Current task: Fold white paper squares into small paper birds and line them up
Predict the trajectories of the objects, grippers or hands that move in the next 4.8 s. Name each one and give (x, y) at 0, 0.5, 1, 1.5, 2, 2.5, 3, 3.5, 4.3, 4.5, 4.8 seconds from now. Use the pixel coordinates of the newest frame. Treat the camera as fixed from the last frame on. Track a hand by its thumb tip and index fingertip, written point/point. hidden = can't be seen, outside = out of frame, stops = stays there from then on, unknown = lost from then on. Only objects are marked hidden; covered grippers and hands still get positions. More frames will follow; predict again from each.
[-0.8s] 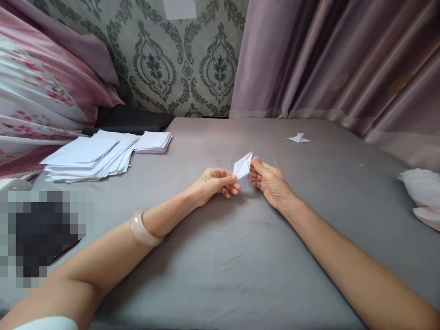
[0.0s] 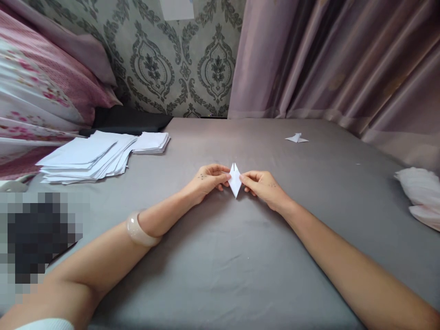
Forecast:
left hand: (232, 177)/(231, 173) (224, 182)/(232, 181) (223, 186)/(231, 183) (227, 177)/(227, 182) (227, 180)/(227, 182) (229, 177)/(225, 185) (229, 179)/(224, 186) (228, 181)/(224, 185) (228, 179)/(222, 185) (228, 180)/(222, 184) (226, 180)/(224, 180)

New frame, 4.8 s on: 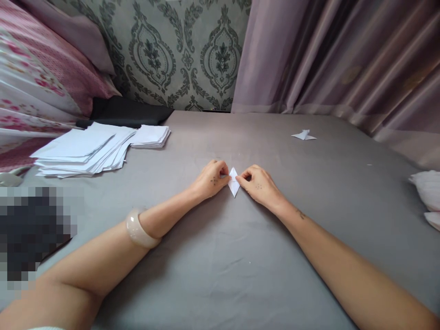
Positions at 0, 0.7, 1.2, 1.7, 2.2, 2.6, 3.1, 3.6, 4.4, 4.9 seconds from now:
white folded paper bird: (234, 182) (234, 183) (233, 182) (234, 182) (235, 182) (234, 182) (235, 181) (239, 178) (237, 168) (235, 180)
left hand: (228, 178)/(226, 179) (220, 185)/(229, 188) (216, 178)/(222, 183) (218, 185)/(231, 185) (221, 184)/(236, 184) (223, 180)/(233, 182) (232, 179)/(228, 182) (239, 174)/(235, 161) (235, 171)/(236, 171) (229, 179)/(230, 182)
right hand: (239, 177)/(241, 182) (244, 185)/(235, 186) (247, 186)/(236, 185) (250, 187)/(240, 187) (247, 190)/(236, 186) (249, 183)/(240, 181) (243, 180)/(242, 176) (240, 178)/(238, 176) (242, 171)/(244, 163) (244, 179)/(238, 182)

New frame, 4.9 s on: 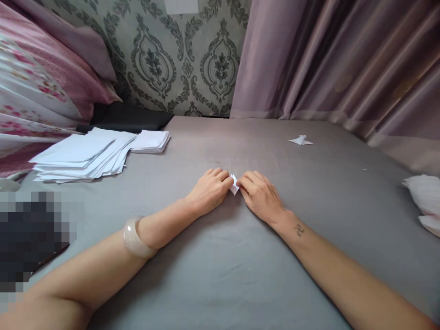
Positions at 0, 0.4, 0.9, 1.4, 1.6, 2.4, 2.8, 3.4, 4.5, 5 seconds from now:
left hand: (229, 184)/(229, 186) (229, 189)/(228, 191) (229, 183)/(225, 190) (230, 185)/(224, 190) (230, 185)/(224, 190) (232, 189)/(236, 189) (235, 192)/(239, 191) (228, 189)/(230, 187) (233, 193)/(234, 191) (229, 184)/(227, 188)
right hand: (243, 184)/(237, 186) (241, 190)/(238, 192) (238, 184)/(239, 190) (237, 185)/(240, 190) (236, 185)/(240, 190) (246, 195)/(235, 193) (247, 197)/(236, 194) (250, 189)/(240, 184) (239, 194)/(233, 190) (237, 185)/(237, 188)

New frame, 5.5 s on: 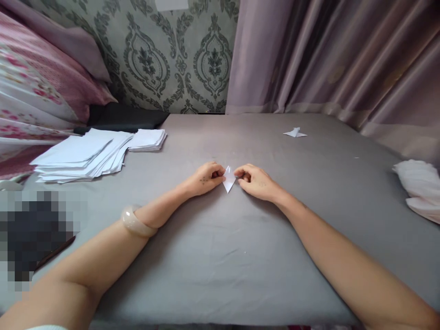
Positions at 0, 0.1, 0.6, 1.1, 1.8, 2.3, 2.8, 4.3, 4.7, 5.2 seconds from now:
white folded paper bird: (229, 179) (229, 179) (230, 178) (230, 181) (229, 179) (228, 181) (228, 181) (222, 172) (226, 171) (229, 173)
left hand: (224, 178)/(224, 178) (222, 179)/(226, 176) (227, 177)/(229, 171) (232, 177)/(229, 180) (232, 175)/(230, 181) (232, 175)/(225, 183) (231, 175)/(232, 178) (219, 172)/(216, 172) (217, 171)/(217, 174) (221, 176)/(222, 174)
right hand: (240, 180)/(235, 177) (244, 180)/(237, 173) (244, 179)/(236, 173) (241, 176)/(236, 175) (237, 176)/(234, 177) (230, 166)/(232, 177) (231, 172)/(233, 176) (234, 174)/(235, 179) (235, 179)/(233, 178) (231, 178)/(231, 177)

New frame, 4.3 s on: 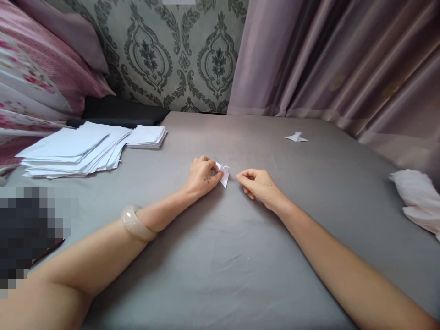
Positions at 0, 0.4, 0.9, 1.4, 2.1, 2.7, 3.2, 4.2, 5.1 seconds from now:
white folded paper bird: (223, 174) (228, 173) (231, 175) (231, 182) (230, 183) (230, 182) (232, 183) (224, 168) (222, 169)
left hand: (221, 173)/(218, 173) (219, 173)/(219, 175) (224, 178)/(224, 176) (230, 179)/(228, 179) (229, 178)/(228, 182) (232, 178)/(233, 179) (233, 178)/(235, 180) (220, 167)/(217, 170) (212, 170)/(220, 170)
right hand: (236, 176)/(238, 181) (237, 181)/(235, 181) (233, 180)/(233, 179) (237, 178)/(232, 177) (232, 173)/(232, 178) (234, 177)/(237, 182) (237, 177)/(242, 179) (238, 173)/(239, 177) (221, 171)/(226, 173)

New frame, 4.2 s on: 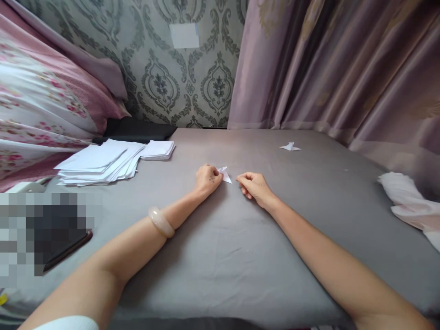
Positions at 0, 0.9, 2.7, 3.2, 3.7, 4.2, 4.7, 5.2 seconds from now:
white folded paper bird: (225, 175) (223, 176) hidden (269, 144) stops
left hand: (221, 174)/(219, 178) (215, 177)/(222, 177) (217, 175)/(218, 177) (216, 175)/(217, 174) (211, 177)/(212, 174) (157, 153)/(155, 146) (166, 156)/(160, 147) unknown
right hand: (238, 178)/(238, 182) (222, 178)/(227, 180) unknown

